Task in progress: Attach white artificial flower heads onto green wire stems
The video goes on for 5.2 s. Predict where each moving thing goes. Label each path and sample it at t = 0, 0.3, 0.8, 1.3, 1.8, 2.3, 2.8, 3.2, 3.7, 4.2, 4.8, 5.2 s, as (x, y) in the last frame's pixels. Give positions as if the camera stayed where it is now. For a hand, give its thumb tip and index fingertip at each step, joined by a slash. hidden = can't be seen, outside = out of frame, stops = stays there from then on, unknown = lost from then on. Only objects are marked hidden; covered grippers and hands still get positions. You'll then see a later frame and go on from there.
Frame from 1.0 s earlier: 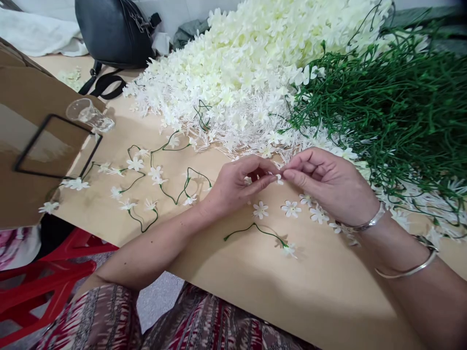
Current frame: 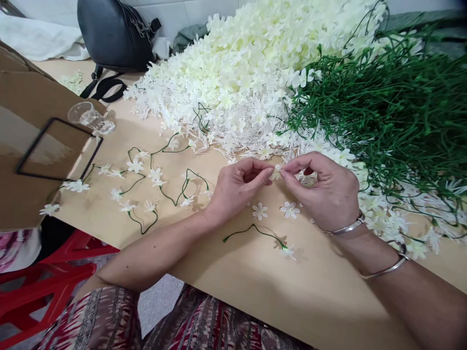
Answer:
bent green wire stem: (254, 226) (254, 226) (254, 226) (254, 226) (254, 226) (254, 226) (254, 226) (255, 222) (255, 248) (286, 140) (291, 165) (292, 167)
white flower head: (288, 252) (288, 252) (288, 252) (288, 252) (288, 252) (288, 252) (288, 252) (283, 242) hidden hidden hidden hidden
white flower head: (277, 172) (275, 170) (279, 168) (279, 167) (283, 164) (284, 166) (303, 158) (302, 156) (295, 157) (324, 147) (309, 165) (306, 167)
left hand: (286, 170)/(273, 173) (286, 170)/(275, 172) (286, 167)/(276, 168) (284, 167)/(276, 166) (284, 171)/(275, 172) (284, 173)/(280, 172) (258, 211)/(267, 223) (237, 231)/(237, 236) (252, 239)/(250, 243) (279, 154)/(284, 144) (297, 165)/(290, 167) (294, 165)/(290, 169)
right hand: (283, 170)/(281, 174) (277, 177)/(264, 180) (281, 168)/(280, 171) (280, 168)/(278, 180) (283, 167)/(283, 175) (285, 166)/(278, 169) (303, 158)/(302, 160) (300, 157)/(302, 156) (291, 156)/(299, 153) (311, 150)/(314, 147) (302, 166)/(298, 167) (299, 170)/(294, 173)

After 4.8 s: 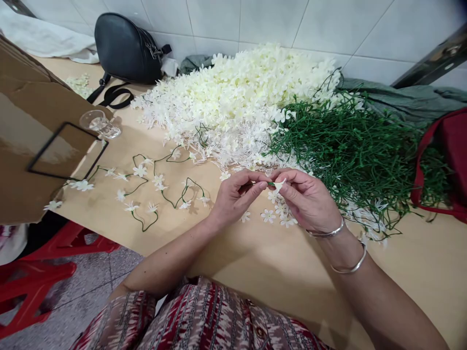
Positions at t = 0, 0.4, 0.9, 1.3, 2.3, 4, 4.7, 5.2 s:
bent green wire stem: (269, 184) (270, 185) (269, 187) (270, 191) (267, 191) (142, 140) (143, 154) (143, 154)
white flower head: (279, 187) (279, 190) (277, 192) (276, 192) (271, 190) (122, 118) (134, 136) (134, 136)
left hand: (272, 185)/(270, 184) (271, 185)/(270, 186) (270, 187)/(269, 189) (274, 188)/(267, 193) (275, 191)/(267, 196) (216, 148)/(213, 133) (242, 186)/(242, 165) (242, 181)/(245, 182)
right hand: (276, 186)/(275, 185) (273, 189)/(272, 189) (274, 191)/(275, 191) (273, 191)/(272, 192) (268, 191)/(270, 188) (277, 176)/(278, 179) (252, 184)/(242, 172) (257, 196)/(255, 200)

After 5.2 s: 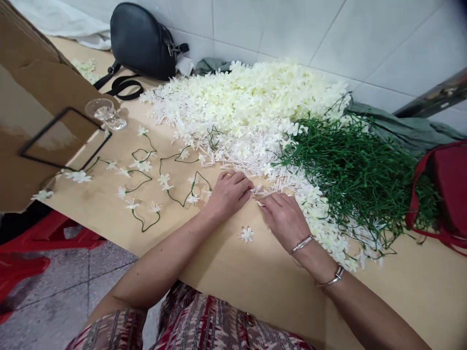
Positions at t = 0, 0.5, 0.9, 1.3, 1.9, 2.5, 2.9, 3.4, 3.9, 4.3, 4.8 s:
green wire stem: hidden hidden hidden hidden hidden (293, 162) (298, 192) (276, 198) (275, 202) (278, 200) (282, 198)
green wire stem: hidden hidden hidden hidden hidden hidden (294, 186) (280, 194) (258, 180) (278, 198) (275, 214)
left hand: (248, 187)/(250, 188) (256, 186)/(260, 185) (258, 184)/(262, 183) (255, 191)/(265, 192) (282, 161)/(279, 152) (296, 156)/(289, 154) (284, 176)/(277, 161) (281, 189)/(267, 177) (255, 166)/(247, 154) (284, 191)/(269, 177) (289, 194)/(279, 177)
right hand: (263, 203)/(259, 207) (290, 198)/(282, 188) (263, 190)/(259, 192) (299, 195)/(294, 193) (300, 196)/(295, 195) (314, 199)/(306, 197) (331, 201)/(329, 201) (284, 213)/(282, 213) (321, 200)/(322, 198) (277, 215)/(278, 216) (296, 204)/(298, 206)

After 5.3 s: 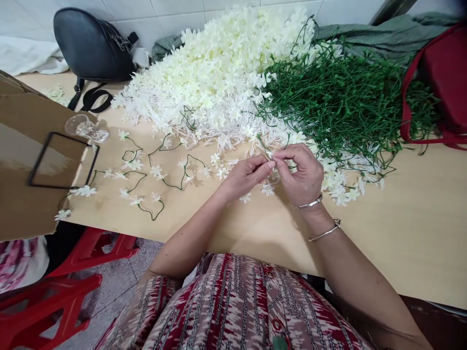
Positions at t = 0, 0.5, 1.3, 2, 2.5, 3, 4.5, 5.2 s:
green wire stem: (265, 152) (283, 170) (277, 203) stops
white flower head: hidden hidden hidden hidden (264, 146) (270, 152) (270, 156) (299, 144)
left hand: (281, 160)/(266, 178) (294, 171)/(266, 187) (261, 169)/(276, 167) (273, 176)/(274, 172) (262, 148)/(262, 146) (270, 155)/(269, 152) (272, 157)/(269, 155) (279, 167)/(274, 161)
right hand: (277, 156)/(273, 160) (292, 144)/(291, 153) (291, 144)/(289, 148) (296, 144)/(292, 147) (278, 151)/(279, 148) (273, 157)/(273, 160) (272, 158)/(274, 161) (297, 143)/(303, 145)

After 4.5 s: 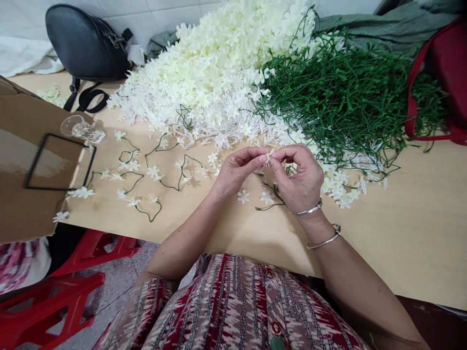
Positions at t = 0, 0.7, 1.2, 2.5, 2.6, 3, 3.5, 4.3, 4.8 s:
green wire stem: hidden hidden (294, 173) (258, 153) (258, 153) (265, 151) (266, 147) (253, 144) (248, 133)
white flower head: (269, 157) (299, 144) (323, 133) (273, 159) (272, 159) (280, 153) (280, 153) (254, 168) (262, 167)
left hand: (270, 158)/(268, 155) (278, 167)/(273, 161) (280, 178)/(291, 182) (252, 140)/(241, 143) (250, 139)/(239, 146) (258, 142)/(243, 152) (261, 146)/(254, 144) (253, 138)/(248, 146) (252, 135)/(249, 140)
right hand: (271, 158)/(273, 162) (297, 142)/(303, 144) (323, 132)/(332, 134) (276, 161)/(275, 160) (277, 160)/(275, 159) (286, 153)/(284, 156) (285, 153)/(283, 155) (259, 170)/(259, 173) (267, 167)/(267, 168)

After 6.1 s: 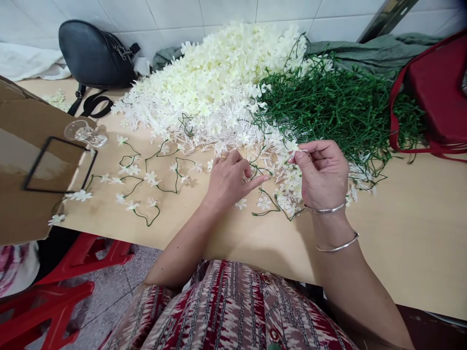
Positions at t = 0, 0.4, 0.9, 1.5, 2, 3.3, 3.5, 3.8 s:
green wire stem: (260, 167) (260, 160) (264, 161) (271, 165) (269, 162) (271, 170) stops
white flower head: (293, 149) (283, 156) (282, 166) (277, 165) (275, 164) (276, 169) (278, 168) (280, 170)
left hand: (267, 177)/(247, 176) (255, 161)/(254, 162) (261, 163)/(267, 160) (276, 167)/(272, 168) (273, 165)/(266, 166) (273, 173)/(273, 172) stops
right hand: (293, 151)/(298, 151) (280, 155)/(287, 153) (278, 166)/(278, 163) (275, 163)/(274, 164) (270, 163)/(274, 164) (272, 168)/(276, 169) (274, 168)/(278, 169) (277, 169)/(281, 169)

